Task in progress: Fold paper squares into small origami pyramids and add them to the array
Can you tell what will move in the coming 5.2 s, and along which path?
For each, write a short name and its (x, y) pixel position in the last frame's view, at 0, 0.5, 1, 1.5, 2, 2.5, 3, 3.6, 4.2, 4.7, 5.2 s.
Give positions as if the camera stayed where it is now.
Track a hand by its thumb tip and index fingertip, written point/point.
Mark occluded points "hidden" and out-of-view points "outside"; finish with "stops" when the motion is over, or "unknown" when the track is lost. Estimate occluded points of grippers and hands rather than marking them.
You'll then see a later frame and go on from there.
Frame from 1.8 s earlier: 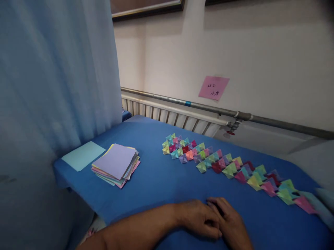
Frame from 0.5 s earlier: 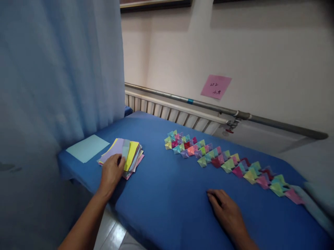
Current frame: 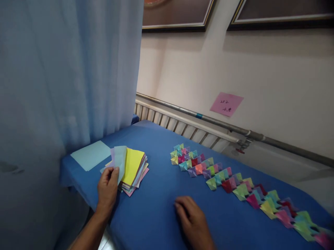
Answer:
yellow paper square: (133, 165) (128, 163) (128, 163) (136, 167) (203, 232) outside outside outside outside outside outside
lavender and pale blue paper sheets: (117, 160) (109, 159) (107, 158) (109, 158) (130, 163) (135, 170) stops
left hand: (118, 167)/(118, 171) (110, 168)/(111, 170) (110, 167)/(111, 169) (116, 165)/(118, 165) (142, 185)/(140, 176) outside outside outside outside outside outside
right hand: (179, 202)/(173, 202) (133, 172)/(130, 171) (125, 183)/(127, 182) (144, 178)/(141, 179) outside outside outside outside outside outside outside

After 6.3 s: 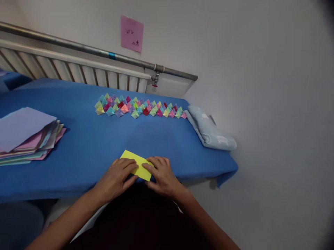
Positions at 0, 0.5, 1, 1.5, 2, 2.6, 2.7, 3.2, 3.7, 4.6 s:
yellow paper square: (139, 165) (140, 164) (138, 162) (137, 160) (138, 157) (139, 157) (139, 157) (139, 156) (139, 158) (133, 163)
left hand: (135, 174)/(139, 168) (137, 173)/(143, 169) (146, 169)/(148, 168) (141, 171)/(141, 172) (143, 166)/(141, 168) (142, 163)/(139, 167) (142, 162)/(139, 166) (142, 161)/(139, 166) (141, 162)/(138, 165) (128, 178)/(137, 171)
right hand: (147, 181)/(141, 166) (154, 171)/(148, 170) (153, 164)/(148, 161) (156, 165)/(152, 165) (156, 162)/(154, 164) (155, 161)/(155, 163) (155, 161)/(155, 164) (156, 159)/(156, 163) (156, 160)/(156, 163) (155, 165)/(148, 165)

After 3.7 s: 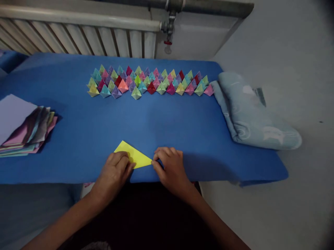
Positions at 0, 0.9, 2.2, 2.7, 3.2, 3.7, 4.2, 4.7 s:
yellow paper square: (133, 155) (126, 161) (134, 172) (134, 169) (134, 164) stops
left hand: (134, 162)/(132, 164) (118, 180)/(130, 171) (121, 178)/(131, 176) (125, 182)/(130, 178) (126, 175)/(130, 170) (127, 167)/(127, 168) (126, 167)/(127, 164) (112, 178)/(133, 169)
right hand: (155, 159)/(154, 162) (153, 165)/(145, 163) (138, 153)/(134, 148) (148, 180)/(144, 176) (150, 176)/(147, 177) (150, 172)/(149, 177) (151, 172)/(149, 174) (155, 174)/(145, 168)

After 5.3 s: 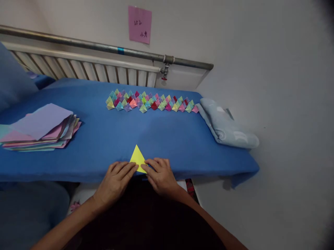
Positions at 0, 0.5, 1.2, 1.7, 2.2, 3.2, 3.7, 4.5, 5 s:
yellow paper square: (138, 159) (136, 162) (132, 159) (134, 173) (142, 175) (142, 178) (136, 173) (140, 158) (145, 127)
left hand: (127, 175)/(138, 168) (118, 177)/(127, 169) (123, 161)/(122, 166) (128, 165)/(126, 172) (131, 170)/(129, 177) (141, 159)/(139, 167) (136, 160)/(131, 165) (140, 142)/(135, 151) (141, 116)/(138, 123)
right hand: (148, 173)/(140, 166) (148, 172)/(140, 167) (158, 165)/(149, 158) (136, 157)/(138, 148) (144, 166)/(140, 148) (143, 167)/(137, 167) (153, 164)/(146, 155) (141, 157)/(142, 152) (146, 127)/(143, 123)

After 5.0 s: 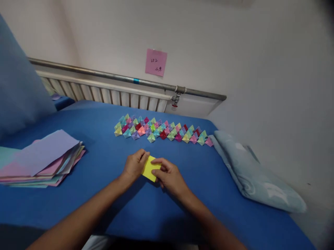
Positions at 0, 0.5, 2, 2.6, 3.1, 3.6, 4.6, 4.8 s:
yellow paper square: (151, 169) (150, 158) stops
left hand: (147, 153)/(144, 161) (146, 146)/(148, 148) (148, 159)/(149, 158) (146, 157)/(145, 160) (146, 157)/(143, 160) (143, 156)/(149, 154) (144, 157)/(148, 160) (145, 156)/(147, 160)
right hand: (152, 170)/(149, 163) (153, 161)/(151, 160) (157, 158)/(155, 159) (158, 157)/(157, 158) (157, 156)/(159, 158) (159, 157)/(160, 157) (154, 164)/(152, 159) (153, 163)/(150, 160)

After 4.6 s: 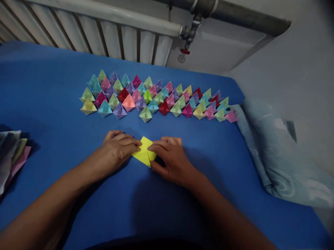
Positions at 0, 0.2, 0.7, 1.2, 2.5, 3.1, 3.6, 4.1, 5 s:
yellow paper square: (145, 151) (144, 152) (143, 152) (144, 152) (144, 153) (146, 151) (146, 153) (158, 136) (154, 149)
left hand: (134, 149)/(141, 152) (135, 149)/(141, 152) (138, 156)/(138, 155) (138, 150)/(136, 152) (133, 149)/(141, 149) (137, 144)/(147, 140) (137, 147)/(141, 142) (159, 151)/(146, 144) (154, 152)/(147, 150)
right hand: (151, 160)/(146, 151) (149, 158)/(143, 153) (146, 151)/(143, 151) (145, 148)/(146, 151) (145, 145)/(142, 142) (158, 137)/(153, 130) (167, 139)/(163, 130) (162, 142)/(156, 140) (153, 149)/(152, 147)

